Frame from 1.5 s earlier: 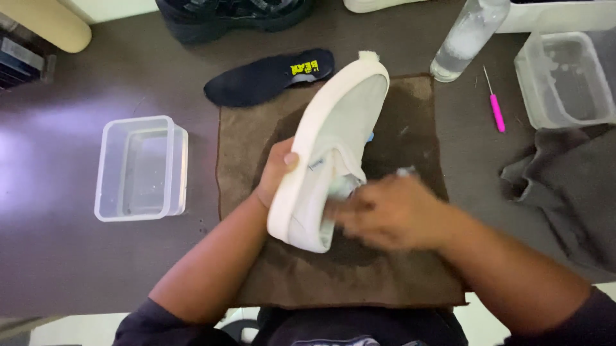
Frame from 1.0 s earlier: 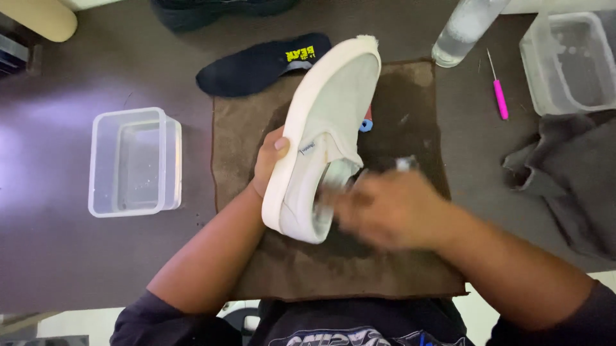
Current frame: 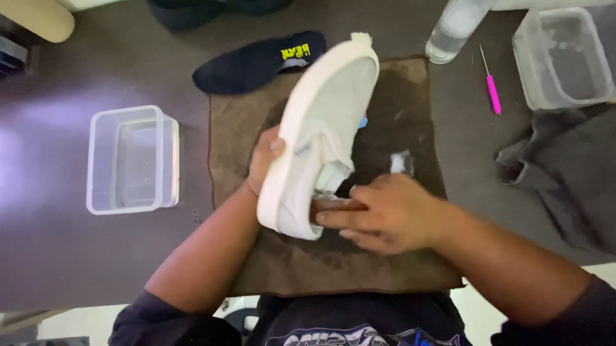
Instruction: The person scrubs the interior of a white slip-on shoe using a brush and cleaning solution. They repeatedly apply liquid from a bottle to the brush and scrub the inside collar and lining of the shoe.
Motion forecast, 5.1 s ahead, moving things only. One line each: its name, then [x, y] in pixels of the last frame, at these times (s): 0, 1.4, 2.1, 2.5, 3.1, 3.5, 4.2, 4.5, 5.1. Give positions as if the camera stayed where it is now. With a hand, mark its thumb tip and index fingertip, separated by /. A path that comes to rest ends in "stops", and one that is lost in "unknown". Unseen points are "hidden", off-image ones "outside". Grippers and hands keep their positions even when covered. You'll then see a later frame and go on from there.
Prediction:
white slip-on shoe: [317, 140] [316, 141] [317, 139] [320, 147] [315, 144] [317, 135] [269, 107] [273, 104] [288, 95]
brown wooden scrub brush: [345, 205] [365, 164] [341, 202] [343, 195] [344, 176] [355, 200] [391, 165] [362, 161] [358, 164]
left hand: [301, 131]/[326, 135] [301, 127]/[329, 129] [300, 125]/[325, 130] [312, 139]/[333, 140] [295, 133]/[314, 137] [293, 138]/[317, 139] [267, 156]/[270, 119] [272, 168]/[274, 153] [291, 170]/[294, 126]
right hand: [346, 234]/[320, 221] [359, 195]/[340, 172] [340, 233]/[320, 217] [346, 224]/[328, 213] [348, 212]/[325, 196] [360, 227]/[333, 202] [404, 182]/[401, 144] [355, 156]/[329, 161] [352, 187]/[342, 172]

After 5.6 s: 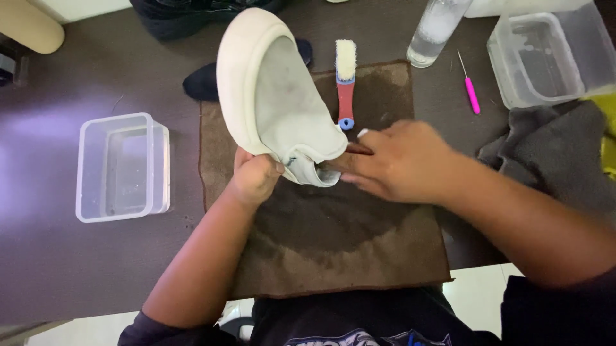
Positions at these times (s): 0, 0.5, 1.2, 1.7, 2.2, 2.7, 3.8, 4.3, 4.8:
white slip-on shoe: [277, 104] [283, 108] [268, 104] [274, 121] [277, 115] [281, 118] [287, 121] [276, 115] [292, 125]
brown wooden scrub brush: [354, 151] [353, 172] [361, 168] [370, 181] [364, 171] [369, 175] [374, 184] [361, 179] [369, 193]
left hand: [284, 167]/[279, 117] [293, 171]/[286, 121] [281, 177]/[278, 135] [284, 188]/[281, 147] [285, 185]/[283, 144] [282, 191]/[278, 150] [280, 194]/[275, 153] stops
right hand: [344, 181]/[337, 162] [358, 186]/[338, 167] [366, 184]/[333, 166] [388, 197]/[342, 182] [364, 191]/[333, 171] [370, 194]/[358, 186] [391, 202]/[342, 187] [363, 200]/[338, 187] [371, 204]/[351, 198]

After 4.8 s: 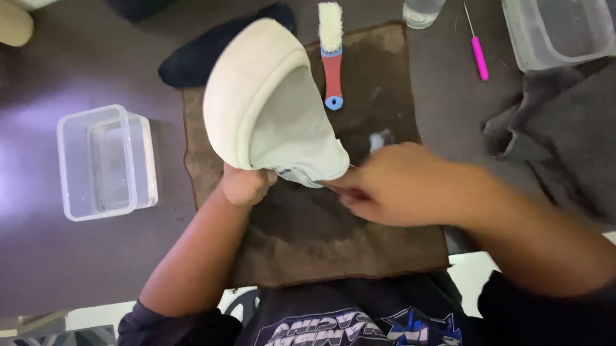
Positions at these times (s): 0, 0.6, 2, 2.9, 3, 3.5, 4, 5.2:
white slip-on shoe: [273, 110] [265, 107] [271, 113] [263, 106] [275, 111] [261, 108] [279, 109] [288, 114]
brown wooden scrub brush: [348, 186] [339, 182] [363, 185] [357, 181] [358, 179] [360, 182] [344, 184] [349, 183]
right hand: [350, 200]/[330, 192] [347, 201]/[339, 190] [382, 204]/[325, 188] [373, 202]/[321, 185] [362, 201]/[364, 202] [375, 203]/[323, 187] [346, 199]/[356, 195] [352, 199]/[343, 193]

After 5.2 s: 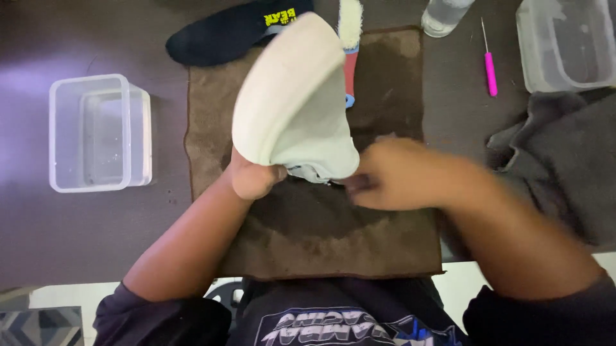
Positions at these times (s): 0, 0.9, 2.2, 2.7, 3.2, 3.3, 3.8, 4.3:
white slip-on shoe: [296, 106] [297, 107] [223, 165] [222, 209] [257, 171] [259, 172] [266, 165] [273, 161]
brown wooden scrub brush: [356, 181] [373, 177] [419, 92] [396, 110] [432, 97] [435, 90] [429, 89] outside
left hand: [264, 179]/[252, 131] [263, 179]/[251, 130] [245, 210]/[237, 128] [138, 289]/[188, 179] [216, 257]/[218, 171] [215, 253]/[220, 171] [213, 230]/[223, 178] [235, 200]/[235, 168]
right hand: [358, 197]/[349, 190] [379, 198]/[344, 194] [439, 127]/[422, 75] [421, 130]/[404, 88] [460, 125]/[451, 68] [468, 118]/[460, 61] [461, 121]/[449, 66] outside

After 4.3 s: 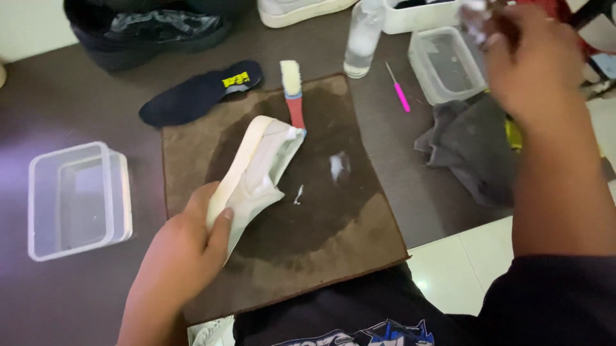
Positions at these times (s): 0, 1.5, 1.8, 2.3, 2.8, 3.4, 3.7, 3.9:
white slip-on shoe: [252, 181] [292, 185] [291, 182] [290, 182] [294, 183] [294, 181] [301, 181] [301, 182]
brown wooden scrub brush: [489, 24] [490, 28] [483, 37] [492, 39] [491, 51] [357, 156] [357, 144] [338, 169]
left hand: [225, 216]/[220, 193] [255, 203]/[258, 182] [258, 200]/[258, 180] [261, 202]/[261, 175] [267, 202]/[267, 175] [269, 202]/[266, 173] [276, 208]/[272, 166] [275, 205]/[272, 165]
right hand: [498, 35]/[505, 14] [499, 47]/[512, 12] [494, 60]/[507, 26] [503, 59]/[517, 24] [505, 65]/[514, 37] [369, 174]/[361, 151] [347, 167]/[338, 145] [336, 188]/[328, 170]

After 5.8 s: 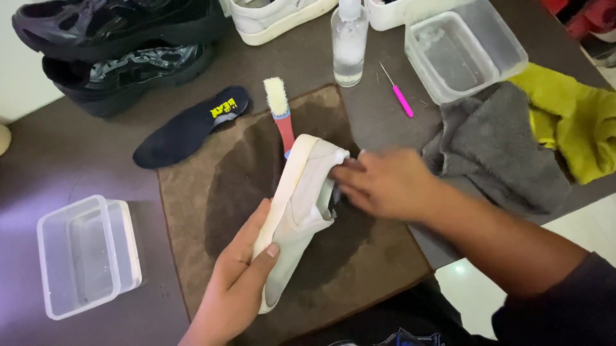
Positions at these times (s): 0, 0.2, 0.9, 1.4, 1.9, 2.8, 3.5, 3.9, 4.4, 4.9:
brown wooden scrub brush: [350, 169] [338, 198] [340, 187] [335, 191] [345, 173] [337, 199] [348, 165] [336, 196] [349, 165] [337, 196]
right hand: [344, 191]/[334, 170] [341, 222]/[325, 201] [341, 208]/[322, 189] [338, 217]/[322, 193] [347, 196]/[330, 177] [342, 225]/[320, 208] [350, 190]/[328, 169] [344, 225]/[317, 203] [353, 189]/[328, 169] [351, 222]/[323, 205]

